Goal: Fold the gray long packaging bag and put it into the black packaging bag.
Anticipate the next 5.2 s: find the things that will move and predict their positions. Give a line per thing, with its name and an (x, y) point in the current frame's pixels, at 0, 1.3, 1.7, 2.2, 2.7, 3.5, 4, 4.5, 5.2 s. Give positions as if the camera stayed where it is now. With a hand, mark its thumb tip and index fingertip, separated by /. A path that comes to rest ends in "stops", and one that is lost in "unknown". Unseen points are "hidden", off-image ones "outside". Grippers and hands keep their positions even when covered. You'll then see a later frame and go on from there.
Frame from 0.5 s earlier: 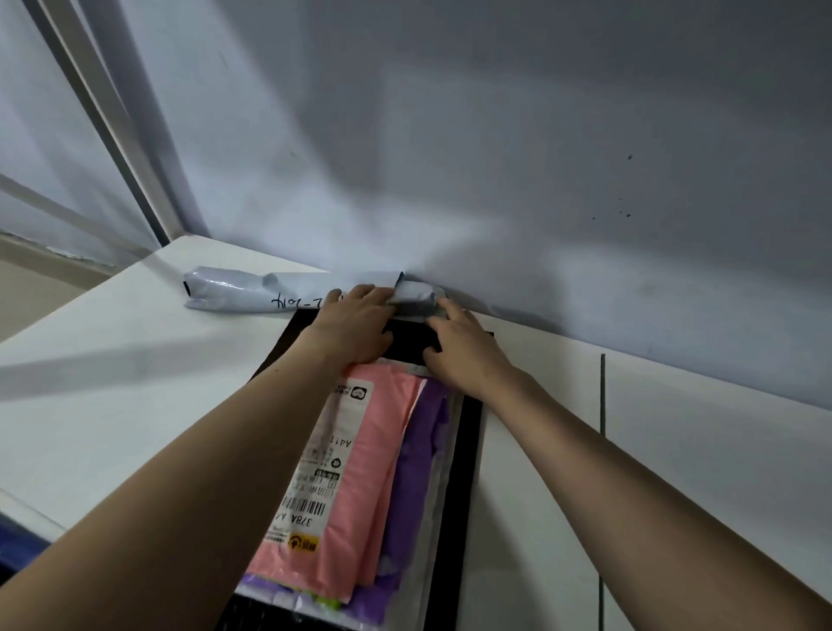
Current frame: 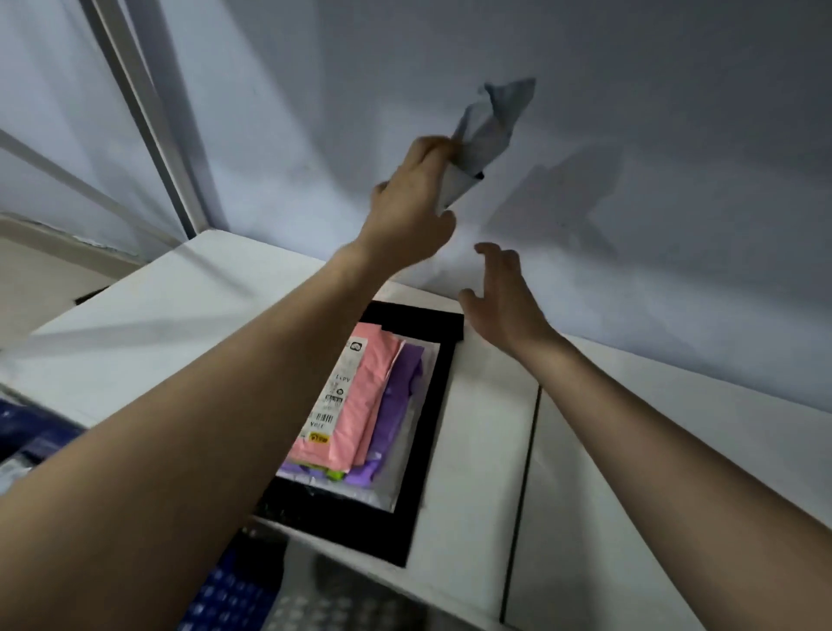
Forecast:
long gray packaging bag: (462, 167) (582, 440) (555, 431) (527, 502) (520, 499) (520, 503) (599, 485) (569, 489) (569, 489)
left hand: (445, 207)/(456, 148) (600, 393)/(603, 390) (557, 416)/(552, 393) (517, 466)/(487, 401) (560, 487)/(536, 417) (510, 443)/(471, 413) (569, 432)/(554, 428) (557, 467)/(546, 426) (562, 470)/(540, 417)
right hand: (464, 288)/(477, 242) (589, 375)/(578, 384) (576, 390)/(588, 387) (566, 476)/(576, 436) (519, 456)/(532, 419) (547, 520)/(563, 464) (634, 459)/(609, 446) (581, 460)/(607, 432) (576, 459)/(610, 423)

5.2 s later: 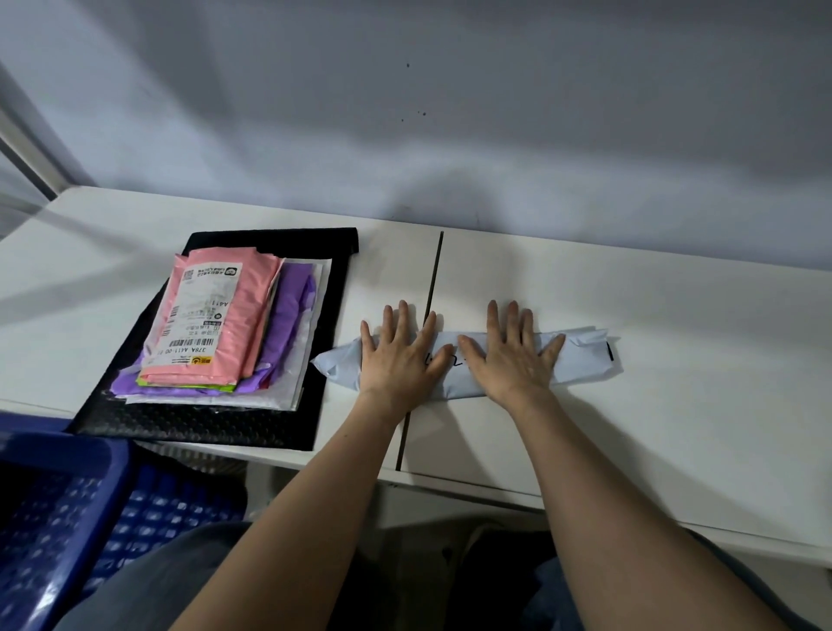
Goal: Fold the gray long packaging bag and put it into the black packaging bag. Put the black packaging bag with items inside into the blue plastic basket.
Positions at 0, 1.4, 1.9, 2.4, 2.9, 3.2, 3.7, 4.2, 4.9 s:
long gray packaging bag: (460, 362) (308, 299) (305, 327) (303, 329) (300, 323) (290, 302) (97, 288) outside (28, 569)
black bag with stacked colorful mailers: (220, 328) (220, 328) (220, 328) (223, 333) (220, 331) (193, 311) outside outside outside
left hand: (449, 346)/(431, 307) (229, 267)/(189, 229) (200, 296)/(142, 296) (209, 302)/(140, 312) (205, 303)/(148, 322) (186, 288)/(123, 302) outside outside outside
right hand: (462, 335)/(493, 299) (298, 280)/(316, 277) (272, 301)/(316, 304) (239, 308)/(314, 306) (248, 306)/(289, 307) (222, 300)/(278, 282) outside/(128, 241) outside outside/(40, 546)

